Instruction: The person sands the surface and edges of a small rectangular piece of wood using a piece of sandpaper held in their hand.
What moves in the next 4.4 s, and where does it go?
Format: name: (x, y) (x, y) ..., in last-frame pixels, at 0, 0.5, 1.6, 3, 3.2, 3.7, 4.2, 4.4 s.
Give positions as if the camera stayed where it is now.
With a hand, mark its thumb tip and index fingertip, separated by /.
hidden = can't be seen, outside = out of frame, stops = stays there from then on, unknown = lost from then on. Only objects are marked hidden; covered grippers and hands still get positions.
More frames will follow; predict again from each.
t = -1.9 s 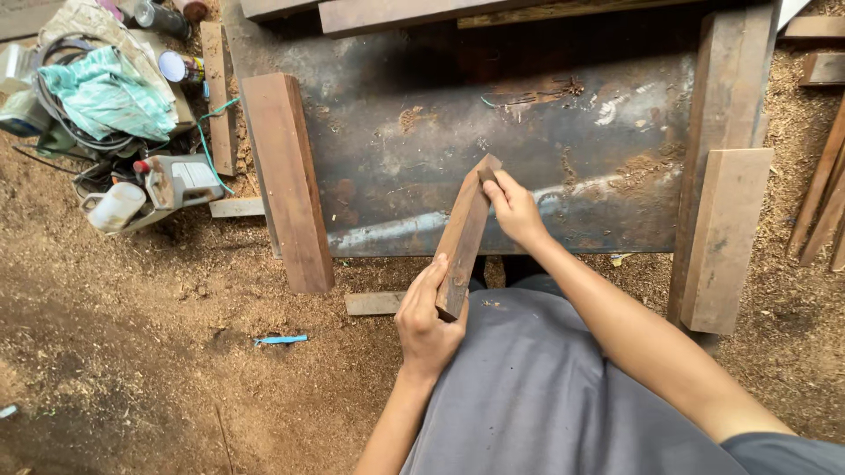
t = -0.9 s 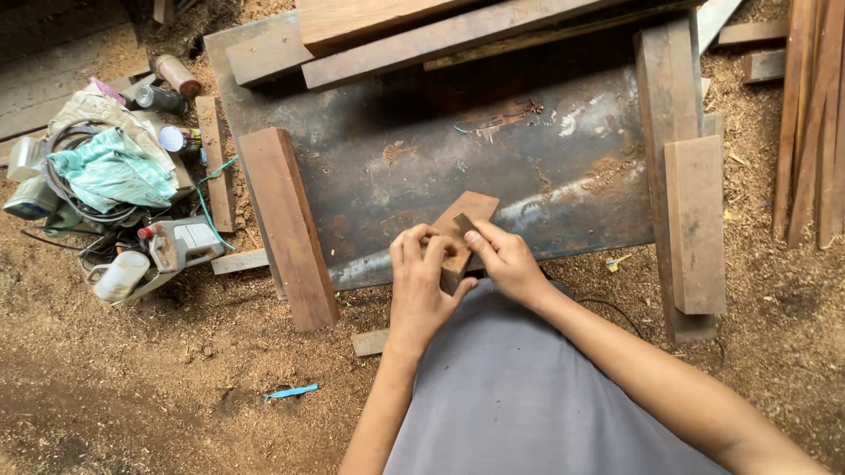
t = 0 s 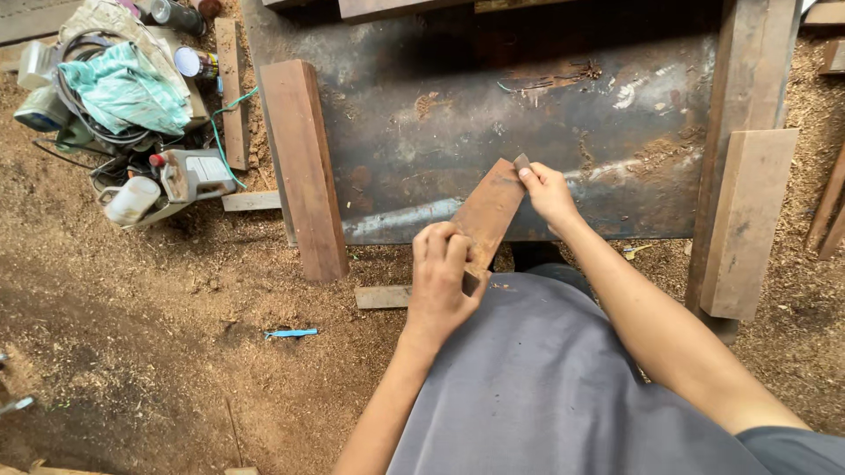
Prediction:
short rectangular wood block: (486, 219) (500, 229) (506, 222) (507, 210) (501, 219) stops
folded brown sandpaper: (522, 165) (512, 197) (499, 224) (477, 224) (494, 174) (469, 199) (457, 185) (478, 174)
left hand: (484, 274)/(468, 247) (509, 282)/(499, 239) (508, 235)/(498, 201) (485, 241)/(472, 207) (482, 241)/(471, 209) (472, 219)/(460, 203) (484, 228)/(465, 214) (484, 232)/(471, 221)
right hand: (520, 170)/(517, 183) (516, 204)/(513, 211) (514, 238)/(505, 234) (490, 235)/(479, 225) (499, 182)/(494, 174) (488, 210)/(468, 198) (475, 189)/(473, 195) (490, 177)/(485, 183)

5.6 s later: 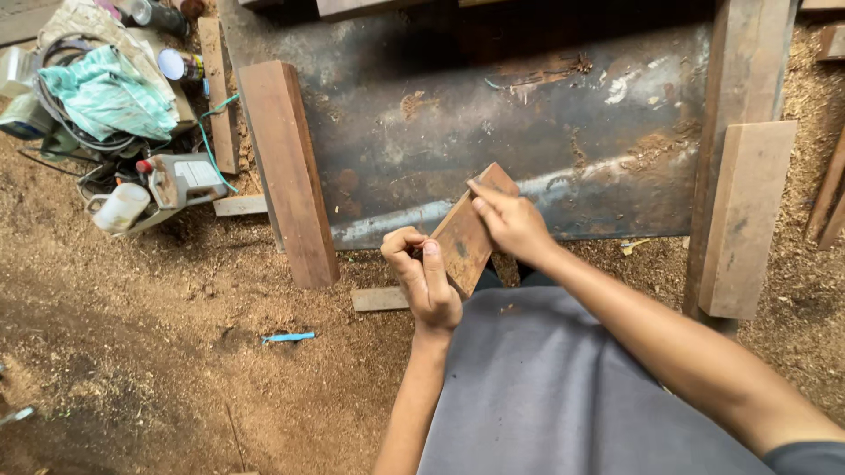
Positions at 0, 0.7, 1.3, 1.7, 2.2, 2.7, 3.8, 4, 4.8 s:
folded brown sandpaper: (474, 189) (466, 232) (444, 256) (445, 252) (475, 199) (478, 182) (501, 185) (452, 234) (506, 181)
left hand: (428, 246)/(422, 242) (422, 241)/(423, 234) (416, 241)/(421, 234) (413, 242)/(417, 235) (417, 243)/(422, 236) (413, 240)/(420, 232) (416, 246)/(422, 239) (417, 240)/(423, 232) (468, 233)/(412, 210)
right hand: (471, 197)/(462, 172) (480, 238)/(471, 216) (465, 276)/(455, 251) (464, 264)/(460, 244) (473, 208)/(481, 211) (476, 192)/(480, 199) (491, 192)/(497, 191) (464, 250)/(471, 248) (507, 189)/(511, 189)

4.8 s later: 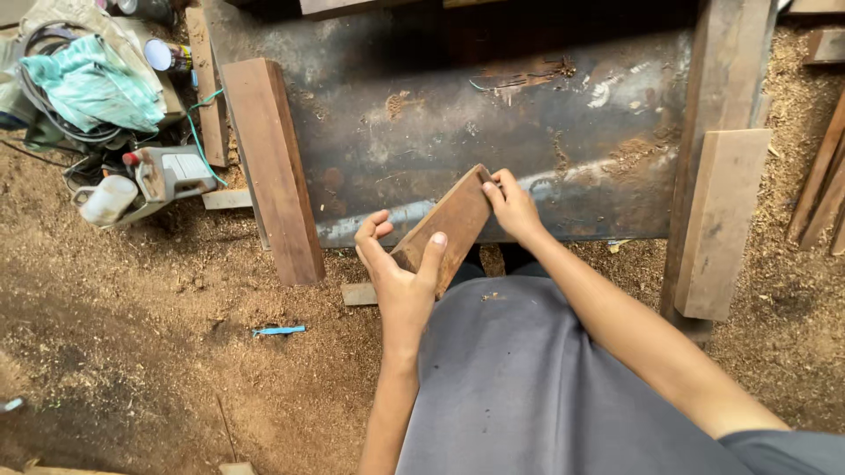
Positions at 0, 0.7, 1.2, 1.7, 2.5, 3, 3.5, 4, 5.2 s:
short rectangular wood block: (445, 230) (462, 249) (439, 237) (426, 234) (424, 239) (447, 258) (449, 246) (454, 238) (446, 246)
folded brown sandpaper: (486, 177) (466, 217) (431, 222) (427, 212) (466, 165) (485, 180) (448, 222) (428, 280) (447, 218)
left hand: (439, 236)/(382, 211) (453, 289)/(398, 231) (436, 272)/(407, 239) (419, 276)/(391, 262) (420, 280)/(394, 266) (443, 304)/(420, 281) (446, 290)/(419, 264) (436, 282)/(424, 268) (452, 281)/(426, 259)
right hand: (487, 185)/(491, 185) (464, 228)/(457, 204) (440, 244)/(431, 215) (430, 231)/(425, 212) (462, 181)/(463, 163) (481, 193)/(476, 183) (455, 240)/(451, 236) (452, 299)/(437, 276) (458, 230)/(457, 234)

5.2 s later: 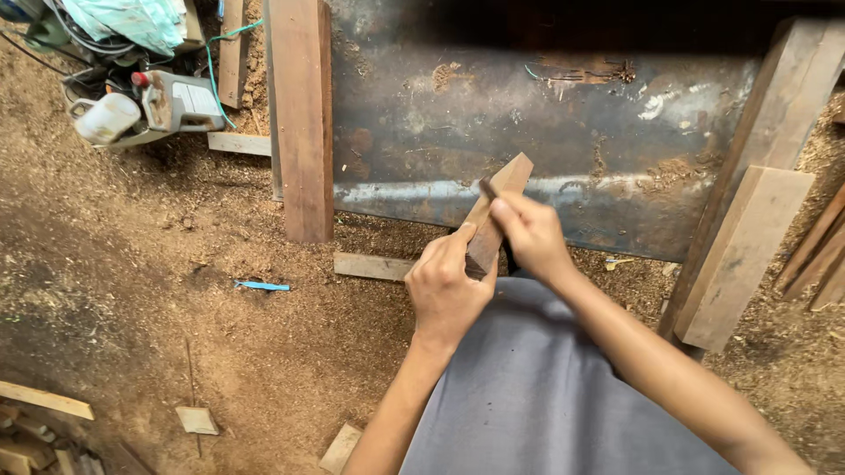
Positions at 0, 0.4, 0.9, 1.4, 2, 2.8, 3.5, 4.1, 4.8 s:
short rectangular wood block: (492, 215) (484, 222) (477, 222) (477, 224) (491, 206) (494, 214) (472, 243) (484, 242) (503, 173)
folded brown sandpaper: (488, 190) (498, 157) (509, 142) (495, 164) (465, 219) (501, 199) (502, 180) (526, 177) (496, 165)
left hand: (492, 251)/(470, 224) (493, 251)/(468, 220) (463, 274)/(444, 245) (464, 271)/(443, 243) (451, 202)/(443, 206) (447, 207)/(453, 217) (470, 244)/(444, 216) (458, 279)/(467, 279) (504, 215)/(492, 186)
right hand: (499, 204)/(495, 209) (503, 169)/(497, 169) (506, 148)/(503, 137) (498, 178)/(490, 178) (486, 234)/(479, 229) (504, 212)/(502, 190) (501, 193)/(498, 177) (535, 190)/(530, 191) (515, 173)/(516, 175)

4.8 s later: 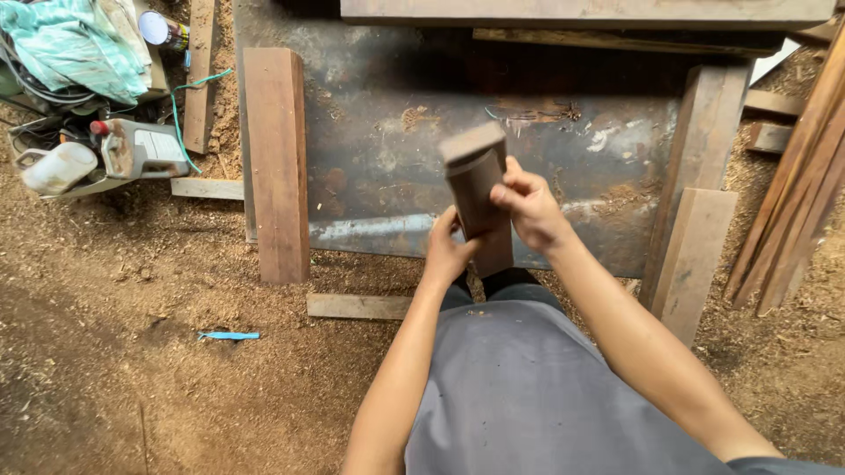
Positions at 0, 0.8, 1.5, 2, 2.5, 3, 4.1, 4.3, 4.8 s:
short rectangular wood block: (483, 198) (484, 225) (470, 245) (498, 242) (503, 244) (508, 246) (511, 228) (477, 215) (474, 216)
folded brown sandpaper: (478, 189) (484, 241) (469, 284) (497, 268) hidden hidden (529, 220) (507, 230) (434, 239)
left hand: (485, 237)/(473, 211) (493, 218)/(481, 192) (499, 248)/(503, 228) (519, 242)/(512, 207) (524, 288)/(525, 211) (533, 272)/(529, 200) (528, 274)/(510, 183) (517, 252)/(459, 173) (440, 239)/(436, 222)
right hand: (495, 196)/(496, 197) (498, 252)/(506, 245) (442, 282)/(465, 211) (478, 262)/(505, 195) (479, 292)/(479, 232) (495, 263)/(498, 200) (539, 209)/(534, 148) (532, 223)/(526, 161) (447, 251)/(435, 193)

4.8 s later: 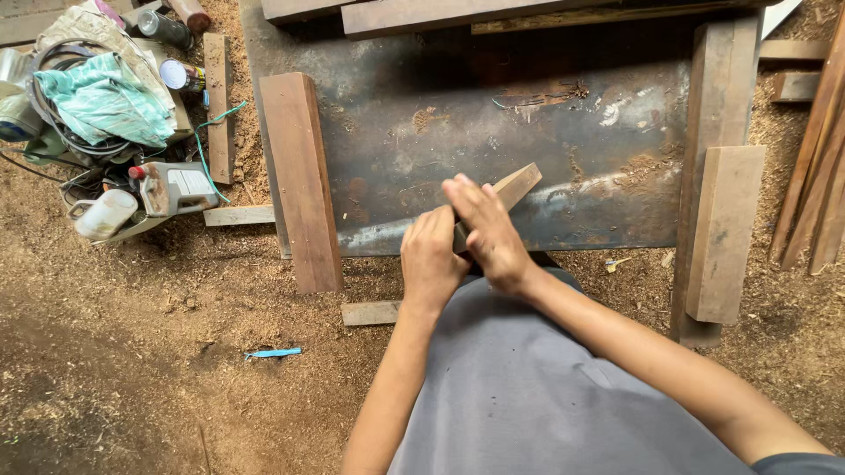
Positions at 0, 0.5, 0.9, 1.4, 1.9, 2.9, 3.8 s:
short rectangular wood block: (494, 205) (483, 215) (474, 219) (464, 230) (458, 227) (455, 238) (658, 276)
folded brown sandpaper: (461, 227) (501, 179) (488, 183) (472, 187) (462, 158) (483, 171) (483, 171)
left hand: (463, 232)/(457, 215) (470, 254)/(451, 229) (458, 267)/(440, 238) (447, 287)/(433, 254) (432, 282)/(440, 249) (440, 265)/(439, 213) (661, 262)/(694, 262)
right hand: (473, 241)/(453, 187) (503, 178)/(486, 158) (502, 178)/(488, 159) (474, 207)/(464, 186) (469, 191)/(459, 168) (479, 262)/(478, 213) (625, 299)/(683, 304)

